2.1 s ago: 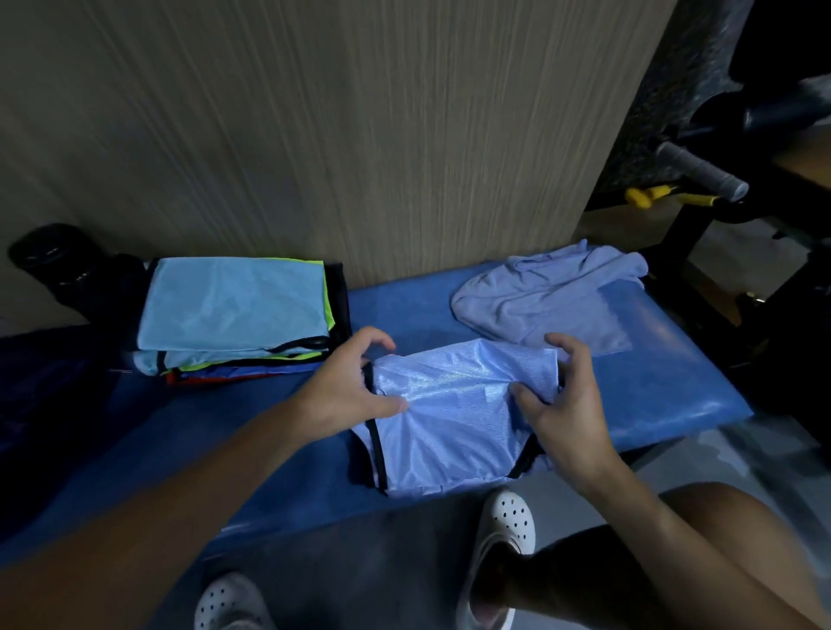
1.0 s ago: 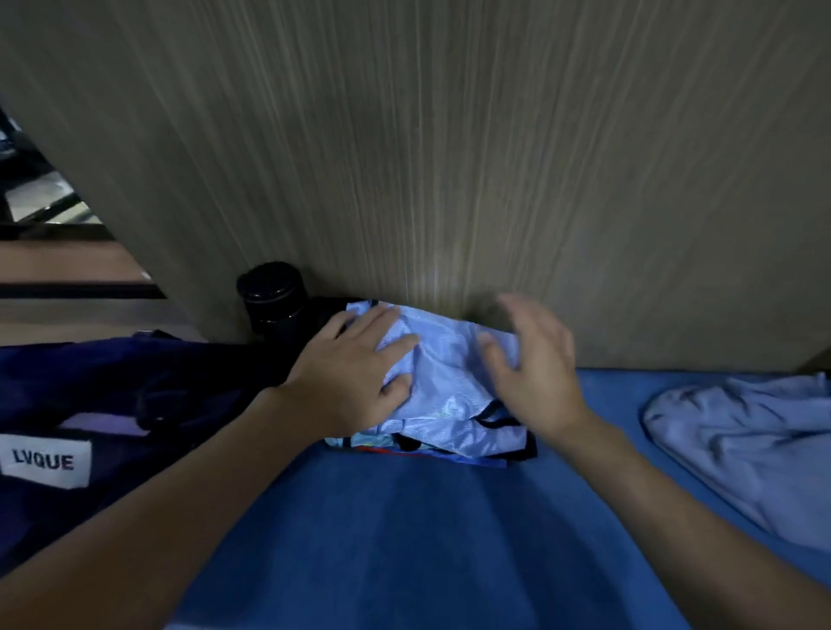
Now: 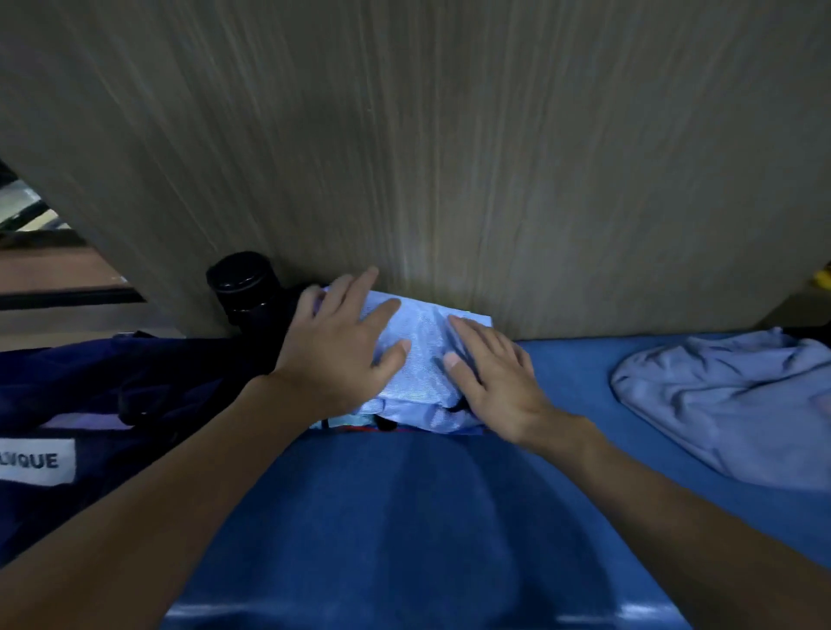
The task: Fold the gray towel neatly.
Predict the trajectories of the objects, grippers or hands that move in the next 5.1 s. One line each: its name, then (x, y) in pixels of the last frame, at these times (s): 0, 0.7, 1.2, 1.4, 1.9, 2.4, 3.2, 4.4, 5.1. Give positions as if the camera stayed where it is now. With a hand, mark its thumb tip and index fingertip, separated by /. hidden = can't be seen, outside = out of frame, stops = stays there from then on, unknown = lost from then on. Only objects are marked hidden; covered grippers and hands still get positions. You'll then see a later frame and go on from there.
gray towel: (740, 405) (730, 424) (669, 459) (650, 456) (663, 498) (663, 527) (681, 472) (748, 451) (818, 357)
left hand: (402, 344)/(390, 310) (658, 440)/(647, 384) (604, 448)/(598, 450) (588, 433)/(565, 446) (611, 461)/(570, 461) (555, 469)/(539, 493) (541, 359)/(577, 355) (539, 318)/(560, 287) (686, 240)/(690, 236)
right hand: (451, 355)/(448, 315) (691, 516)/(691, 513) (721, 500)/(734, 516) (782, 495)/(807, 522) outside outside outside outside outside

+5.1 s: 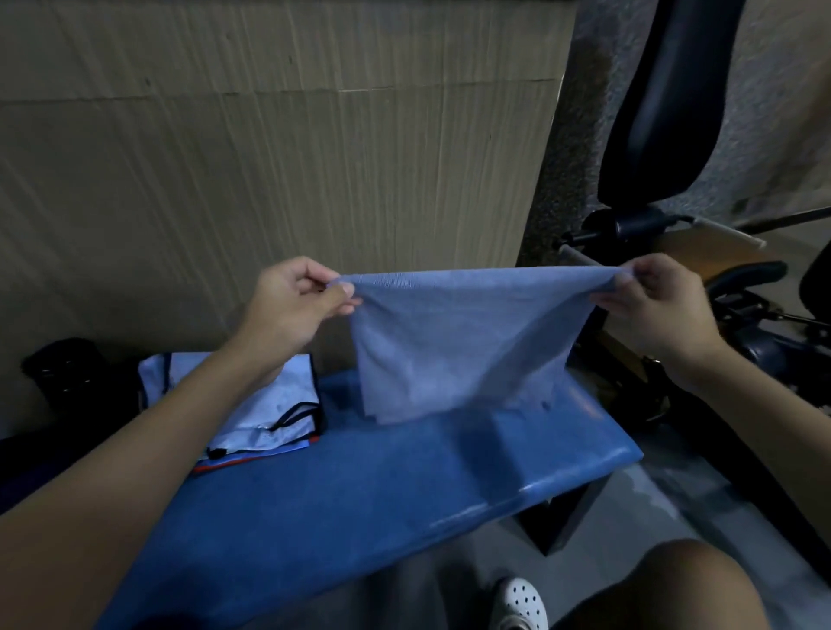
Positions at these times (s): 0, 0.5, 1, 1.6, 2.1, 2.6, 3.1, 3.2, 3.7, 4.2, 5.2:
gray towel: (465, 338) (441, 454) (438, 468) (436, 485) (440, 485) (442, 488) (439, 489) (441, 489) (443, 493) (452, 495) (480, 441)
left hand: (344, 289)/(338, 287) (351, 472)/(350, 491) (399, 448)/(402, 433) (384, 438)/(377, 417) (380, 444)/(377, 421) (379, 443)/(388, 419) (384, 438)/(382, 438) (379, 441)/(374, 448) (374, 452)/(362, 463) (360, 471)/(345, 477) (316, 388)/(328, 385)
right hand: (621, 271)/(617, 278) (538, 474)/(552, 496) (488, 434)/(489, 436) (507, 426)/(514, 414) (522, 435)/(516, 425) (507, 430)/(514, 437) (511, 445)/(519, 443) (514, 443)/(526, 443) (523, 447)/(528, 446) (532, 437)/(549, 452) (638, 331)/(612, 350)

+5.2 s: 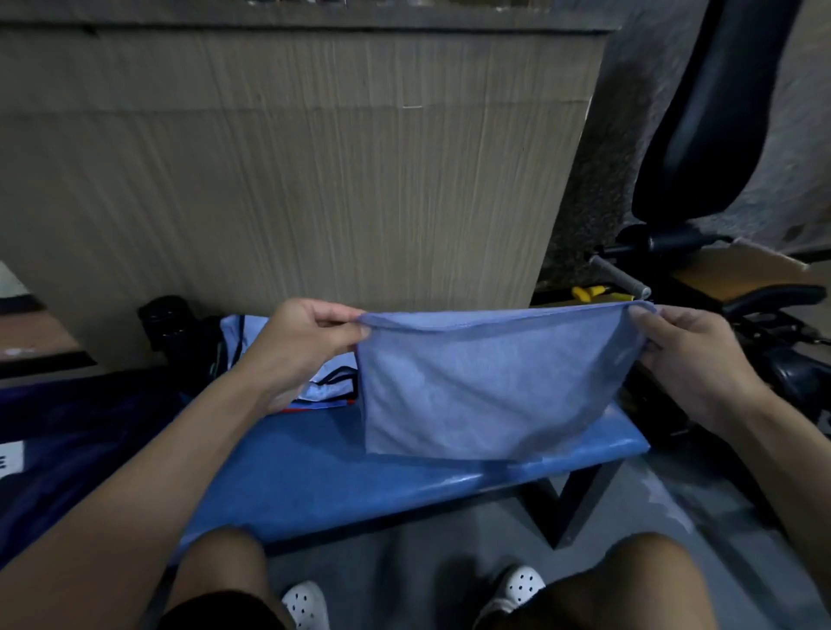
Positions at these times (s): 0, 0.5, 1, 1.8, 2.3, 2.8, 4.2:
gray towel: (491, 383) (498, 404) (503, 414) (502, 401) (498, 397) (493, 387) (501, 388)
left hand: (368, 330)/(378, 327) (364, 316)/(369, 307) (351, 344)/(389, 343) (370, 326)/(386, 319) (372, 299)/(393, 311) (362, 305)/(373, 300) (382, 294)/(384, 294)
right hand: (629, 309)/(606, 323) (643, 330)/(637, 335) (634, 325)/(641, 327) (669, 332)/(654, 332) (650, 308)/(642, 317) stops

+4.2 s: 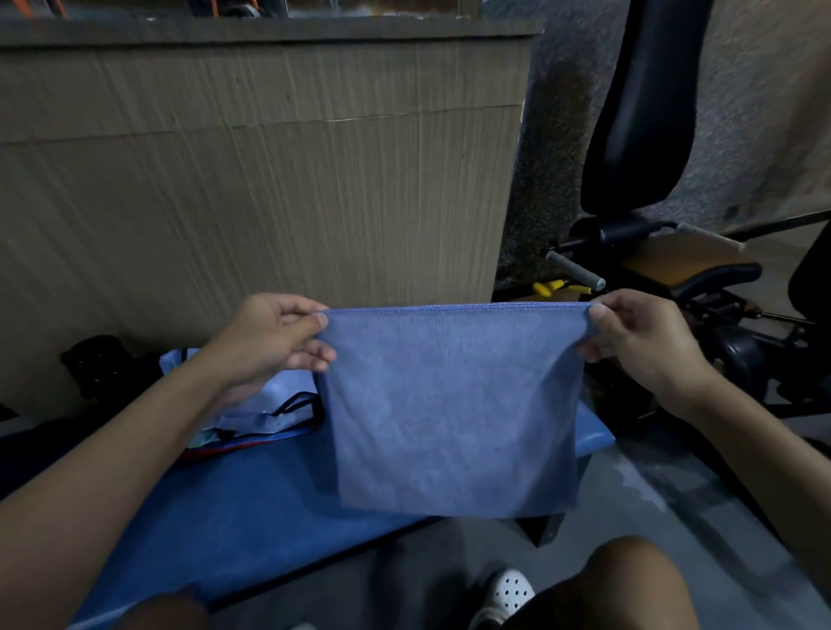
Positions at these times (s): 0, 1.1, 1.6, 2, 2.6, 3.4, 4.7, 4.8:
gray towel: (454, 408) (439, 445) (436, 443) (439, 440) (439, 440) (409, 471) (417, 451) (419, 455)
left hand: (323, 319)/(326, 319) (343, 417)/(345, 412) (353, 404)/(358, 403) (403, 415)/(404, 405) (414, 446)/(418, 417) (393, 421)/(383, 432) (381, 404)/(384, 390) (384, 410)/(390, 401)
right hand: (594, 305)/(584, 317) (529, 409)/(525, 419) (509, 397)/(507, 401) (476, 406)/(485, 391) (471, 433)/(481, 418) (422, 414)/(425, 397) (439, 401)/(439, 393) (446, 406)/(445, 399)

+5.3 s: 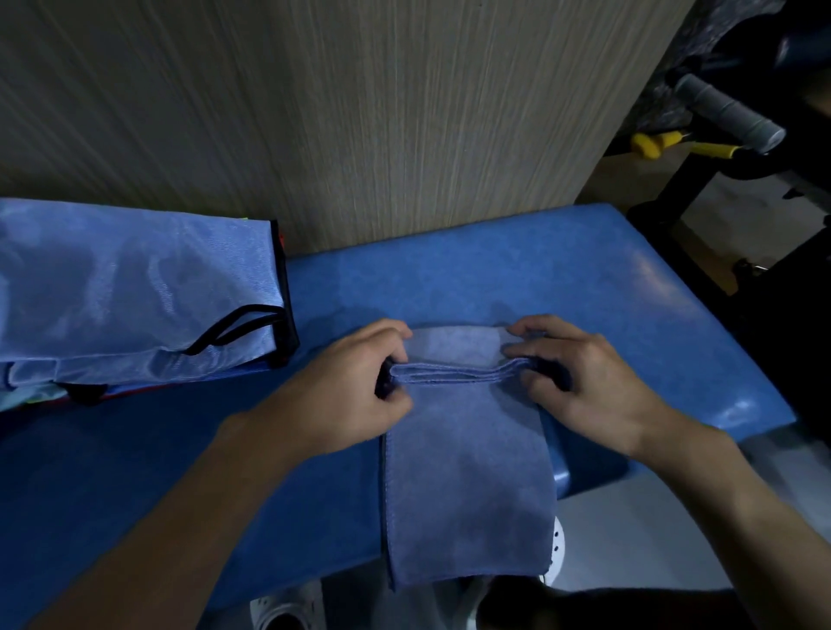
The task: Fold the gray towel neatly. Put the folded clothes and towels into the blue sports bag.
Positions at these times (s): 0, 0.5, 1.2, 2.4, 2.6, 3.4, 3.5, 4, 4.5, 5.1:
gray towel: (467, 448) (468, 449) (465, 434) (470, 428) (465, 433) (16, 516) (13, 521) (33, 544) (46, 564) (46, 564)
left hand: (404, 382)/(398, 380) (435, 358)/(411, 317) (427, 401)/(421, 367) (453, 447)/(456, 382) (455, 464)/(459, 390) outside outside outside outside outside
right hand: (519, 374)/(502, 364) (503, 378)/(514, 301) (497, 378)/(510, 361) (485, 452)/(479, 372) (482, 450)/(485, 359) (8, 466)/(76, 417) (2, 472)/(56, 435) outside/(67, 429) outside outside

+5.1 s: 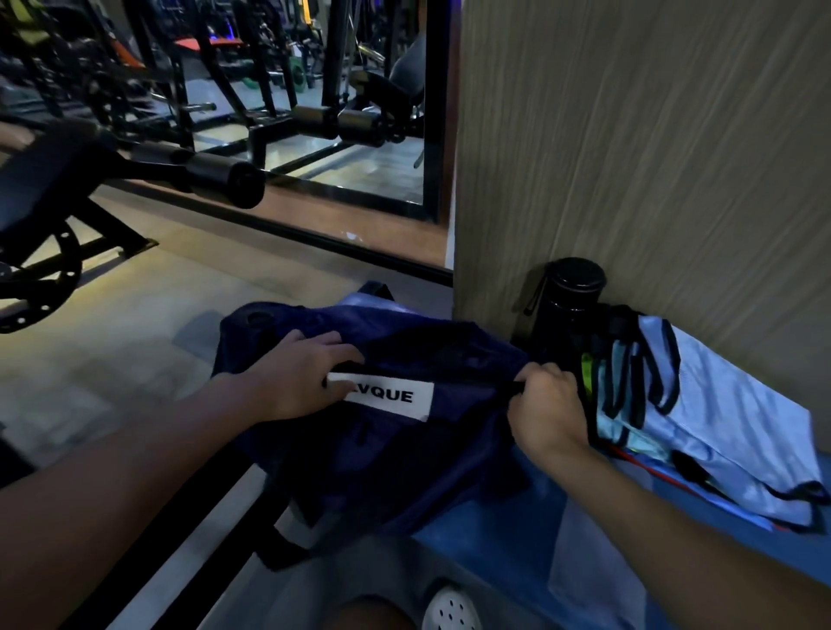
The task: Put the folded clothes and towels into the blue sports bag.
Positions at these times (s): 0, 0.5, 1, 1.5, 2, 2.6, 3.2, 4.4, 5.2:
dark blue LVQUE sports bag: (377, 416) (368, 424) (342, 447) (445, 480) hidden hidden outside outside outside
left hand: (357, 379)/(364, 350) (289, 386)/(286, 342) (236, 380)/(224, 343) (213, 280)/(174, 198) outside outside outside (675, 415)/(655, 387) (698, 427)/(683, 389)
right hand: (527, 395)/(515, 384) (497, 393)/(513, 384) (504, 370)/(513, 359) (769, 295)/outside unknown

